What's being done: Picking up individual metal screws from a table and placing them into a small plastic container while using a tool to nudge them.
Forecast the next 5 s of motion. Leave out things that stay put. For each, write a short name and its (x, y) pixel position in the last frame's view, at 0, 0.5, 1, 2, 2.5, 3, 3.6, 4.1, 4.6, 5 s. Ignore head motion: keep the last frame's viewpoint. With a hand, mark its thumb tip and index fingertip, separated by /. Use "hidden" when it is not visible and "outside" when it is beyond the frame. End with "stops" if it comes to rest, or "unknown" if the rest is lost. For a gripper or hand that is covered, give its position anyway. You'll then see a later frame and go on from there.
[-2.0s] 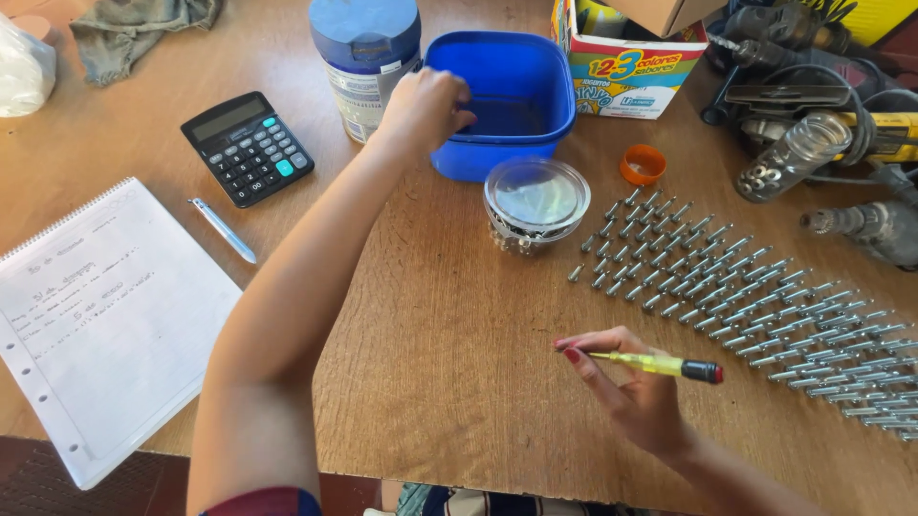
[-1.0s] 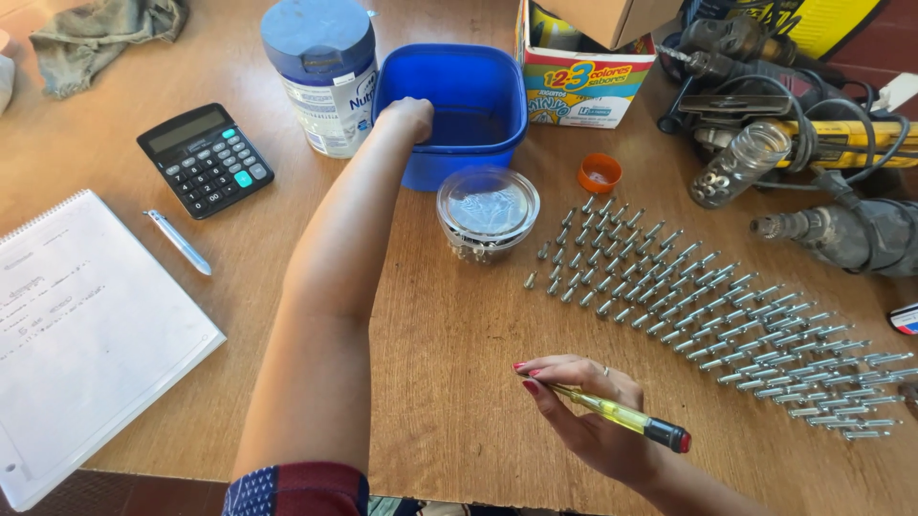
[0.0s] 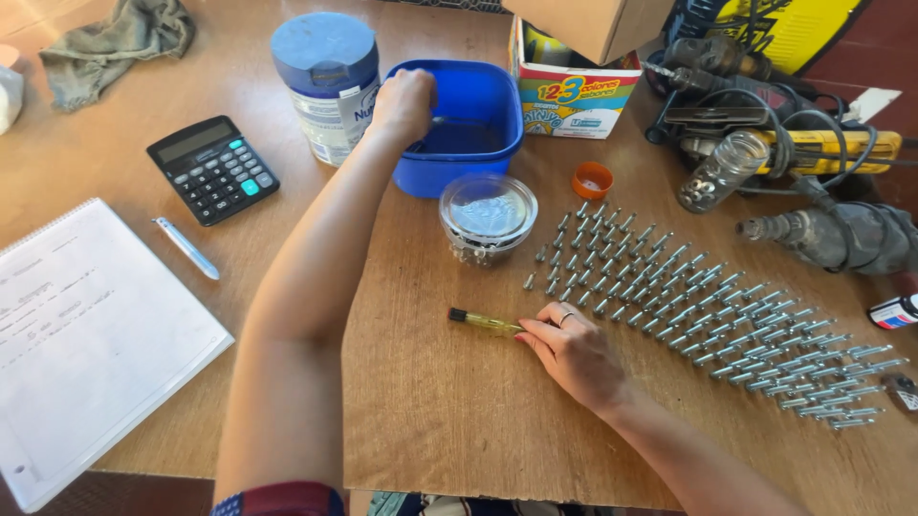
metal screw with washer: hidden (470, 178) (450, 186) (373, 239) (380, 236) (380, 238) (367, 240) stops
metal screw with washer: hidden hidden hidden hidden hidden hidden (396, 131) (395, 172) (348, 207) (346, 232)
left hand: (419, 102)/(432, 107) (458, 185)/(455, 116) (441, 194)/(442, 183) (373, 230)/(379, 233) (383, 234)/(383, 223) (380, 232)/(383, 222) (390, 146)/(386, 123) (401, 152)/(400, 144) (346, 200)/(349, 193) (343, 227)/(345, 204)
right hand: (521, 332)/(522, 327) (496, 238)/(500, 199) (488, 183)/(473, 174) (436, 104)/(442, 93) (456, 158)/(460, 146) (470, 164)/(470, 148) (408, 146)/(401, 136) (406, 175)/(399, 167) (389, 190)/(383, 178) (400, 178)/(395, 168)

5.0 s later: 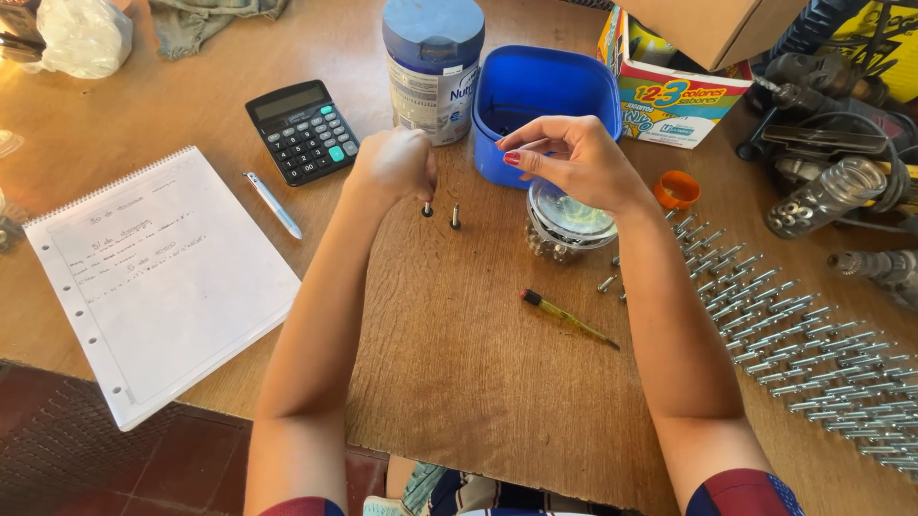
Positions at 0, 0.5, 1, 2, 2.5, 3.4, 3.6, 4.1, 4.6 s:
metal screw with washer: hidden hidden hidden hidden hidden (503, 174) (502, 190) (503, 188) (413, 180)
left hand: (424, 201)/(428, 180) (435, 214)/(426, 195) (458, 175)/(449, 145) (447, 168)/(438, 135) (449, 175)/(443, 141) (518, 167)/(519, 156) (512, 178)/(516, 164) (510, 167)/(511, 161) (411, 162)/(412, 159)
right hand: (508, 159)/(502, 148) (518, 153)/(514, 142) (506, 101)/(513, 102) (531, 168)/(533, 155) (540, 144)/(539, 138) (518, 154)/(521, 150) (519, 151)/(526, 151) (541, 145)/(550, 150) (544, 148)/(548, 156)

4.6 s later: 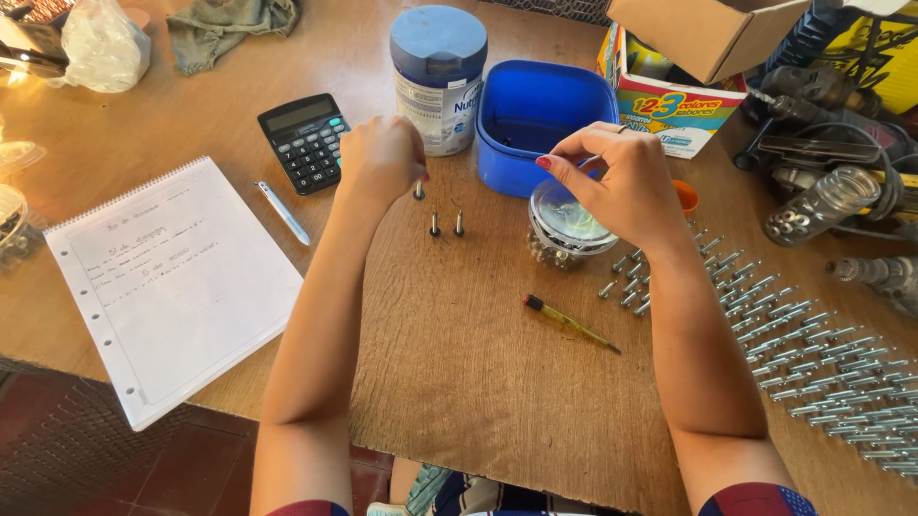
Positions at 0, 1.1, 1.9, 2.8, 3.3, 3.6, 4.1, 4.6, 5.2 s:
metal screw with washer: (419, 188) (417, 230) (410, 233) stops
metal screw with washer: hidden hidden hidden (499, 122) (477, 167) (480, 178) (476, 215) (470, 225) (468, 234)
left hand: (418, 171)/(419, 167) (415, 215)/(409, 192) (469, 165)/(453, 148) (464, 152)/(455, 166) (485, 163)/(496, 154) (487, 182)/(507, 158) (480, 212)/(481, 209) (467, 219)/(471, 215) (471, 227)/(471, 219)
right hand: (546, 156)/(550, 164) (564, 161)/(569, 164) (546, 158)/(558, 143) (522, 111)/(510, 108) (502, 158)/(496, 146) (511, 146)/(510, 130) (531, 137)/(532, 134) (537, 142)/(535, 134) (557, 164)/(560, 148)

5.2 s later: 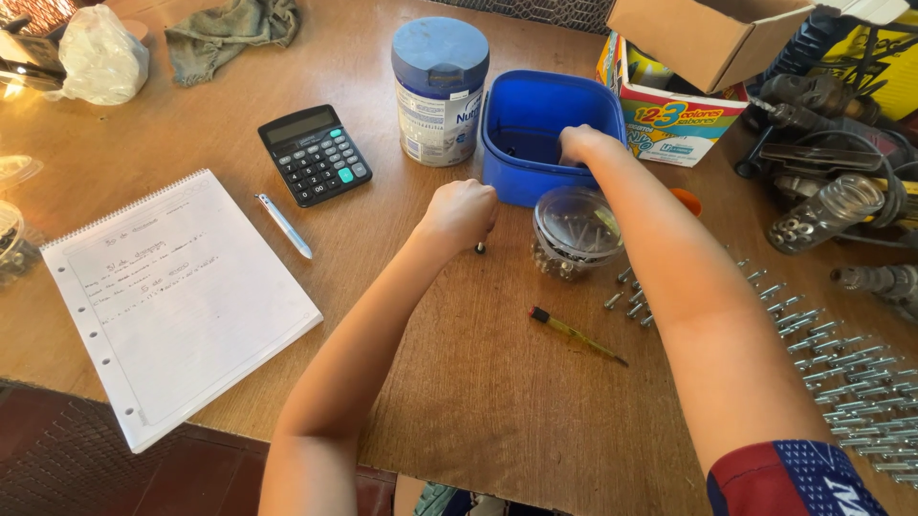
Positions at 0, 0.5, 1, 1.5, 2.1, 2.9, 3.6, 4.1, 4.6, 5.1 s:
metal screw with washer: hidden hidden (529, 150) (497, 143) (456, 195) (410, 239) (405, 247) stops
left hand: (479, 236)/(479, 228) (497, 210)/(491, 197) (492, 184)/(490, 169) (499, 133)/(496, 125) (453, 172)/(454, 179) (407, 231)/(400, 202) (414, 195)/(397, 173) (502, 228)/(467, 208) (492, 230)/(476, 211) (495, 233)/(477, 214)
right hand: (563, 172)/(565, 156) (556, 187)/(558, 171) (543, 153)/(543, 144) (506, 161)/(499, 145) (509, 177)/(496, 172) (522, 185)/(516, 178) (540, 177)/(539, 168) (518, 156)/(536, 141) (529, 176)/(529, 165) (530, 173)/(527, 161)

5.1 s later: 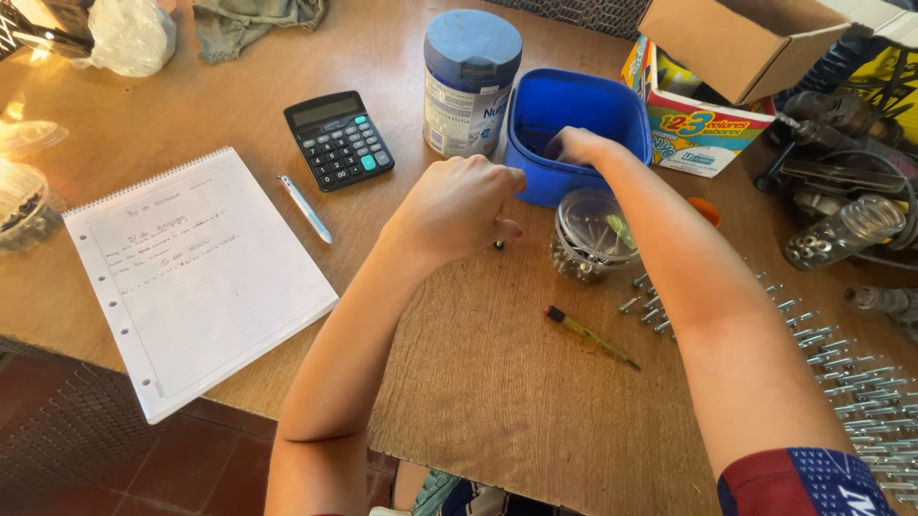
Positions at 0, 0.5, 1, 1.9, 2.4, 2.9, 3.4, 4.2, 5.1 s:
metal screw with washer: hidden (529, 126) (506, 187) (413, 202) (403, 213) (404, 224) (404, 222) hidden hidden
left hand: (515, 227)/(499, 207) (502, 177)/(492, 168) (507, 168)/(512, 158) (415, 181)/(414, 176) (394, 204)/(393, 180) (397, 212)/(397, 190) (401, 213)/(398, 188) (484, 134)/(465, 144) (487, 147)/(466, 150)
right hand: (545, 171)/(543, 160) (540, 133)/(535, 129) (511, 196)/(499, 197) (534, 205)/(518, 202) (540, 213)/(526, 202) (543, 214)/(530, 201) (554, 208)/(540, 193) (541, 150)/(528, 142) (549, 144)/(539, 140)

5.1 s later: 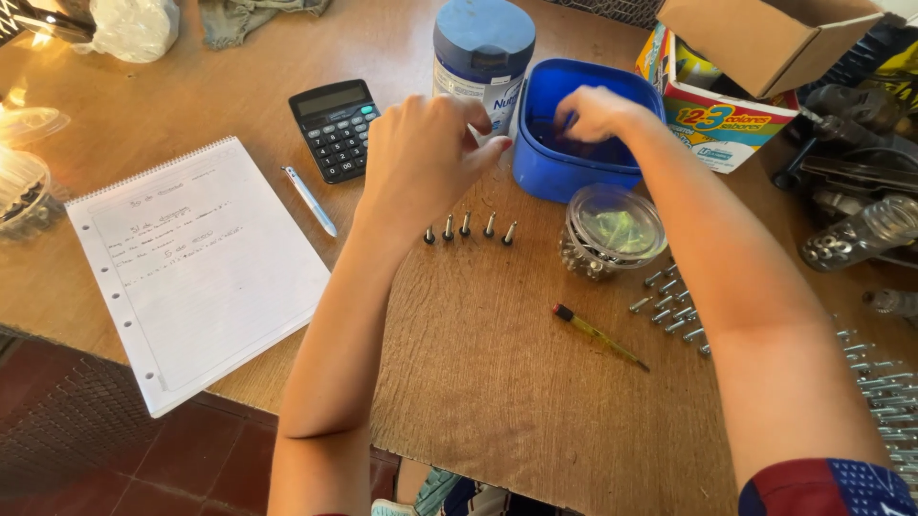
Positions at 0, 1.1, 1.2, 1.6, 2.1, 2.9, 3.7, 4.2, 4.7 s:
metal screw with washer: hidden (551, 173) (537, 175) (446, 191) (406, 229) (409, 236) hidden hidden hidden
left hand: (507, 142)/(485, 144) (544, 142)/(547, 152) (536, 143)/(535, 156) (443, 176)/(444, 169) (401, 215)/(402, 209) (403, 217)/(402, 214) (471, 196)/(466, 195) (470, 200)/(468, 202) (473, 205)/(468, 206)
right hand: (567, 137)/(556, 133) (567, 206)/(554, 170) (569, 208)/(555, 168) (582, 210)/(565, 174) (568, 217)/(552, 185) (570, 219)/(557, 193) (555, 153)/(562, 142) (563, 162)/(563, 143) (557, 163)/(550, 146)

